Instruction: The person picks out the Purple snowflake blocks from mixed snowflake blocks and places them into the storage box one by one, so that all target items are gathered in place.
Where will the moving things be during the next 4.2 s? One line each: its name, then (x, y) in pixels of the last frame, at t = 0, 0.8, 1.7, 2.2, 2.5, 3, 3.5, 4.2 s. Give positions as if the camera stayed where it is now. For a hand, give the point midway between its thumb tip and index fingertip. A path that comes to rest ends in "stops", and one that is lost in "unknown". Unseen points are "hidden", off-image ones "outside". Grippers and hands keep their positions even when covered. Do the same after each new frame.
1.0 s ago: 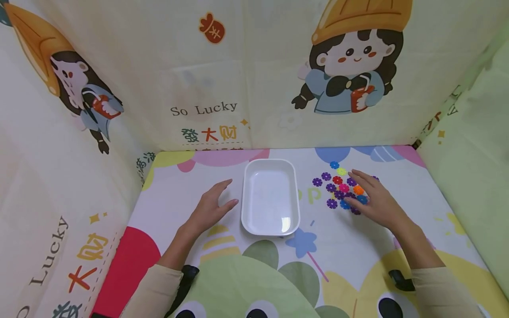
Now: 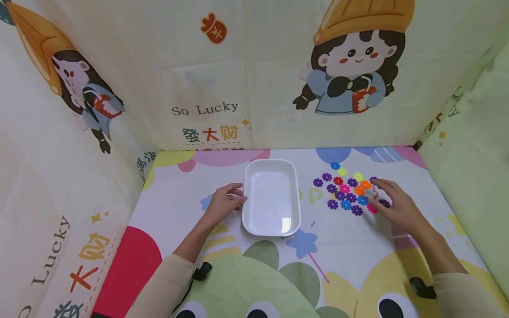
purple snowflake block: (384, 203) (384, 203) (385, 205) (385, 205) (378, 198) (356, 188) (322, 184) (281, 193)
right hand: (373, 193) (386, 206) (389, 208) (390, 206) (382, 199) (360, 188) (326, 183) (281, 192)

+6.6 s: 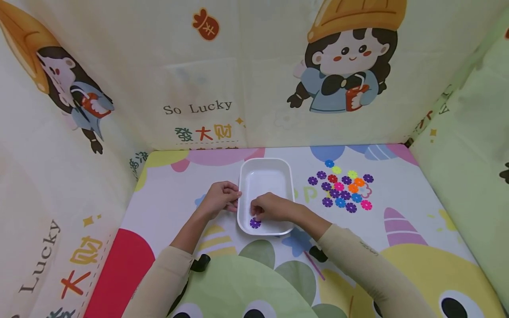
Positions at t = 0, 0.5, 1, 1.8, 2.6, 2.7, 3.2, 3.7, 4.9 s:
purple snowflake block: (327, 202) (327, 202) (327, 202) (327, 202) (327, 201) (327, 202) (326, 203) (321, 197) (276, 194)
right hand: (254, 219) (268, 206) (302, 198) (326, 201) (327, 203) (327, 203) (328, 203) (323, 197) (275, 195)

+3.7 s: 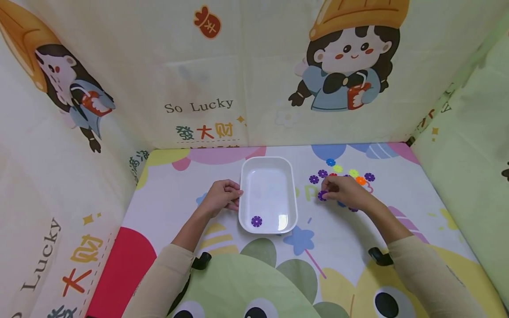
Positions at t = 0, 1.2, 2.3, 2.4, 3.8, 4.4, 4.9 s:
purple snowflake block: (322, 195) (278, 193) (256, 203) (256, 204) stops
right hand: (324, 196) (277, 194) (254, 203) (254, 204) (253, 207) (262, 199) (302, 192)

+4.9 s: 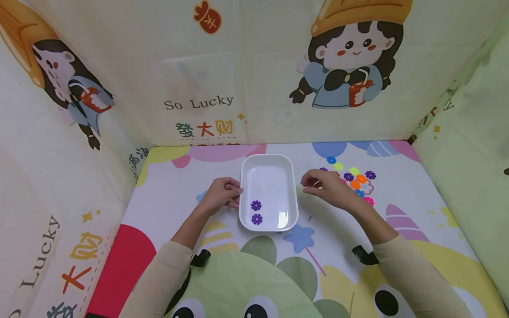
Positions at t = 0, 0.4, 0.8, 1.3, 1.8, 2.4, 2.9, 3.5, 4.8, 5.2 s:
purple snowflake block: (354, 204) (354, 204) (354, 204) (354, 204) (354, 205) (351, 205) (338, 196) (310, 181) (258, 187) (255, 190)
right hand: (303, 190) (337, 193) (354, 200) (354, 205) (356, 206) (354, 206) (341, 196) (311, 182) (255, 187) (252, 191)

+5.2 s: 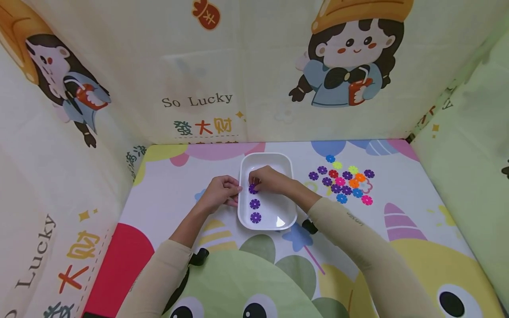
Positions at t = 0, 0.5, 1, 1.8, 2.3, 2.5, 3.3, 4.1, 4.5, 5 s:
right hand: (251, 189) (251, 191) (251, 192) (261, 182) (293, 176) (310, 177) (347, 188) (347, 191) stops

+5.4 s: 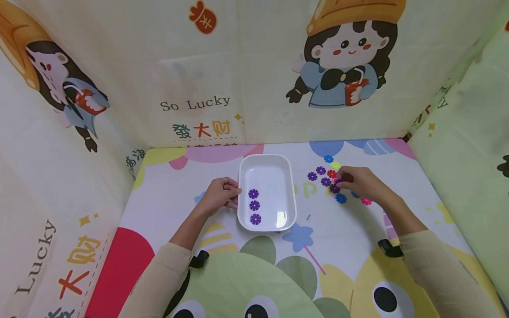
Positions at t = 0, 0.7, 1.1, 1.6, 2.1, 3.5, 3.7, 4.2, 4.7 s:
purple snowflake block: (337, 182) (297, 173) (273, 175) (260, 178) (257, 180) stops
right hand: (339, 185) (295, 174) (270, 176) (258, 176) (253, 179) (261, 171) (271, 167) (308, 169) (332, 180)

